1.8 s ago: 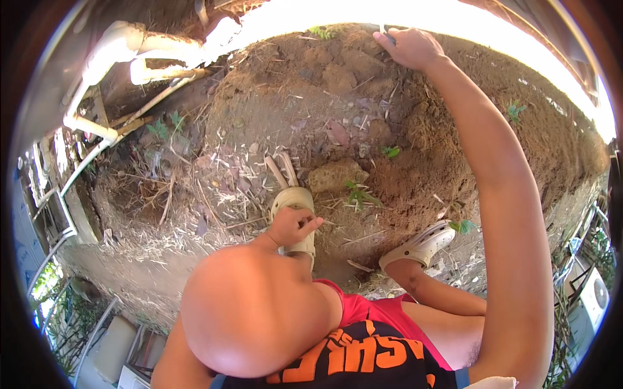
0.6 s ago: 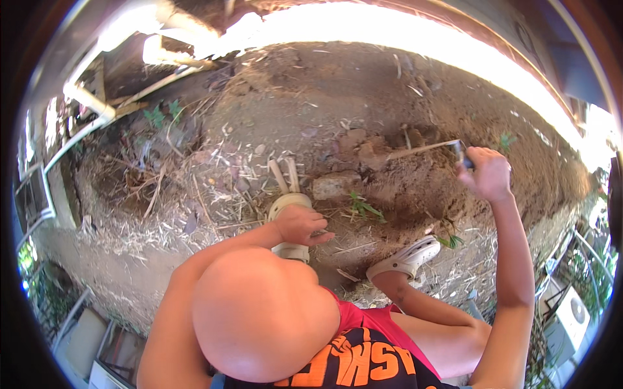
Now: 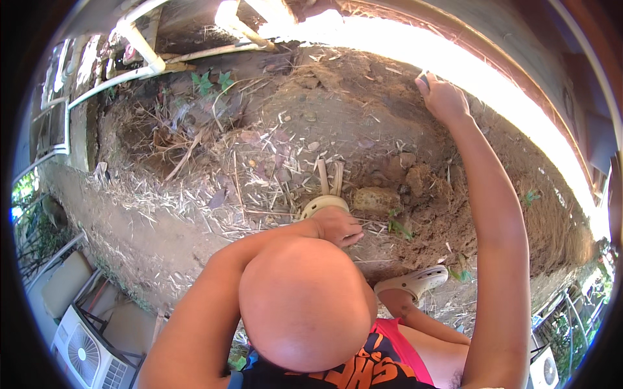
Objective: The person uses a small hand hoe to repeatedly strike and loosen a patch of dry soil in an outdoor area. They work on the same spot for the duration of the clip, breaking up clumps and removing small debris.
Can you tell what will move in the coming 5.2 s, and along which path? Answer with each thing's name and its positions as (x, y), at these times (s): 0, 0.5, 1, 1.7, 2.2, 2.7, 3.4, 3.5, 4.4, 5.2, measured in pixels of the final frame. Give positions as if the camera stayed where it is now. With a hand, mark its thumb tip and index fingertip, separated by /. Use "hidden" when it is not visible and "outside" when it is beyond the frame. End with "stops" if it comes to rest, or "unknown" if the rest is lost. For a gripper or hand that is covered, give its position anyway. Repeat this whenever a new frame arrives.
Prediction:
metal hand trowel with dark handle: (423, 76) (370, 64) (372, 59) (358, 66) (304, 160) (443, 84) (418, 96) (415, 101) (517, 155) (502, 155)
right hand: (419, 80)/(428, 78) (363, 68)/(382, 75) (359, 76)/(379, 84) (348, 90)/(367, 95) (324, 186)/(341, 179) (447, 107)/(457, 103) (414, 116)/(429, 123) (414, 124)/(429, 131) (523, 186)/(525, 184) (500, 184)/(505, 191)

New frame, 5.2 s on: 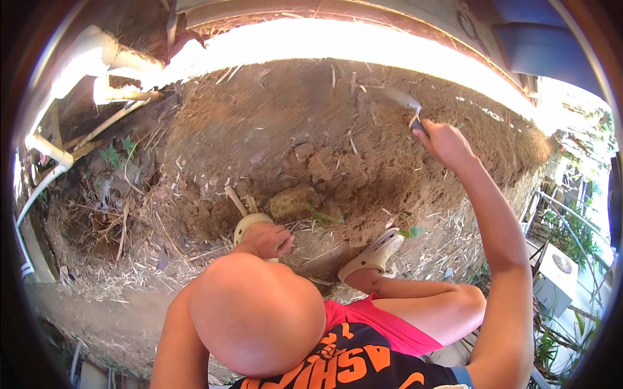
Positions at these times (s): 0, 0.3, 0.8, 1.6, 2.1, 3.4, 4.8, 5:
metal hand trowel with dark handle: (406, 102) (433, 110) (425, 80) (435, 87) (406, 76) (414, 110) (322, 137) (366, 97)
left hand: (291, 239)/(281, 241) (290, 240)/(280, 242) (289, 240)/(279, 242) (287, 241)/(276, 243) (289, 236)/(278, 238) (196, 316)/(203, 320) (333, 247)/(323, 252) (334, 247)/(323, 252)
right hand: (414, 131)/(425, 135) (443, 139)/(449, 137) (423, 94)/(437, 96) (446, 111)/(450, 110) (419, 91)/(422, 94) (433, 124)/(435, 124) (346, 168)/(357, 160) (383, 125)/(391, 119)

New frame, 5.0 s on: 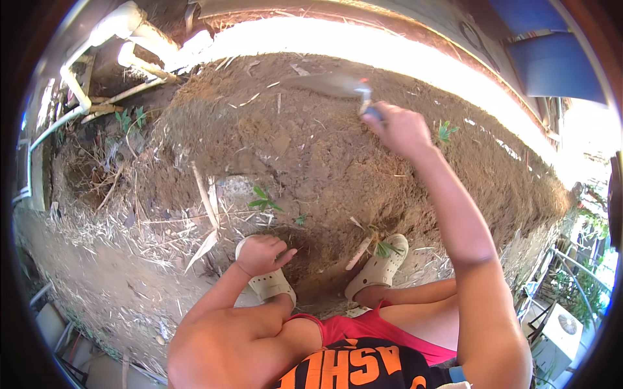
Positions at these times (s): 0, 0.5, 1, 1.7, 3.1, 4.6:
metal hand trowel with dark handle: (349, 88) (380, 80) (361, 92) (382, 86) (358, 96) (258, 112)
right hand: (363, 116)/(378, 116) (383, 93)/(395, 99) (361, 112)/(379, 119) (394, 110)/(403, 114) (377, 122)/(388, 113) (280, 135)/(309, 131)

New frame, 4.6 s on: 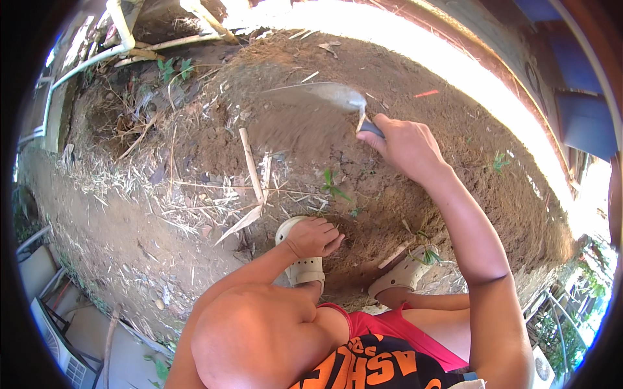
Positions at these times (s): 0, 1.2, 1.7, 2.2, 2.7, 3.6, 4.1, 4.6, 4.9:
metal hand trowel with dark handle: (343, 98) (384, 82) (357, 40) (345, 46) (334, 99) (473, 113) (456, 128) (450, 96) (435, 104)
right hand: (363, 128)/(387, 132) (387, 108)/(406, 123) (360, 50)/(371, 53) (346, 60)/(365, 76) (351, 130)/(372, 131) (474, 135)/(481, 139) (466, 163)/(471, 158) (463, 128)/(464, 113) (437, 134)/(444, 129)

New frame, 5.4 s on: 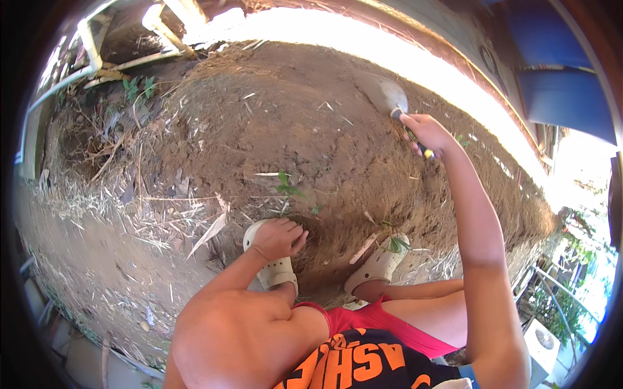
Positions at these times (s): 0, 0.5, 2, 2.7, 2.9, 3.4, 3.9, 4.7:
metal hand trowel with dark handle: (392, 97) (402, 94) (399, 89) (418, 79) (400, 97) (390, 89) (396, 70) (385, 86)
right hand: (400, 118)/(401, 121) (419, 107)/(423, 112) (415, 120)/(419, 116) (418, 89)/(424, 79) (404, 127)/(408, 119) (397, 119)/(401, 103) (416, 77)/(426, 83) (392, 111)/(397, 110)

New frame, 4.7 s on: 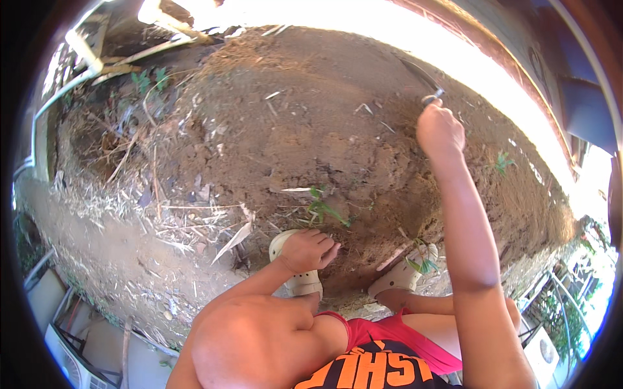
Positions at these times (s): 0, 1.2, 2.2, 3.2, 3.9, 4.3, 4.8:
metal hand trowel with dark handle: (428, 84) (449, 78) (432, 70) (451, 67) (428, 70) (417, 77) (396, 80)
rounded brown clod of soil: hidden hidden hidden hidden (393, 62) (382, 73) (369, 70)
right hand: (435, 115)/(439, 112) (451, 95)/(464, 94) (431, 92)/(446, 94) (443, 73)/(459, 77) (426, 84)/(448, 91) (420, 99)/(437, 100) (406, 99)/(422, 104)

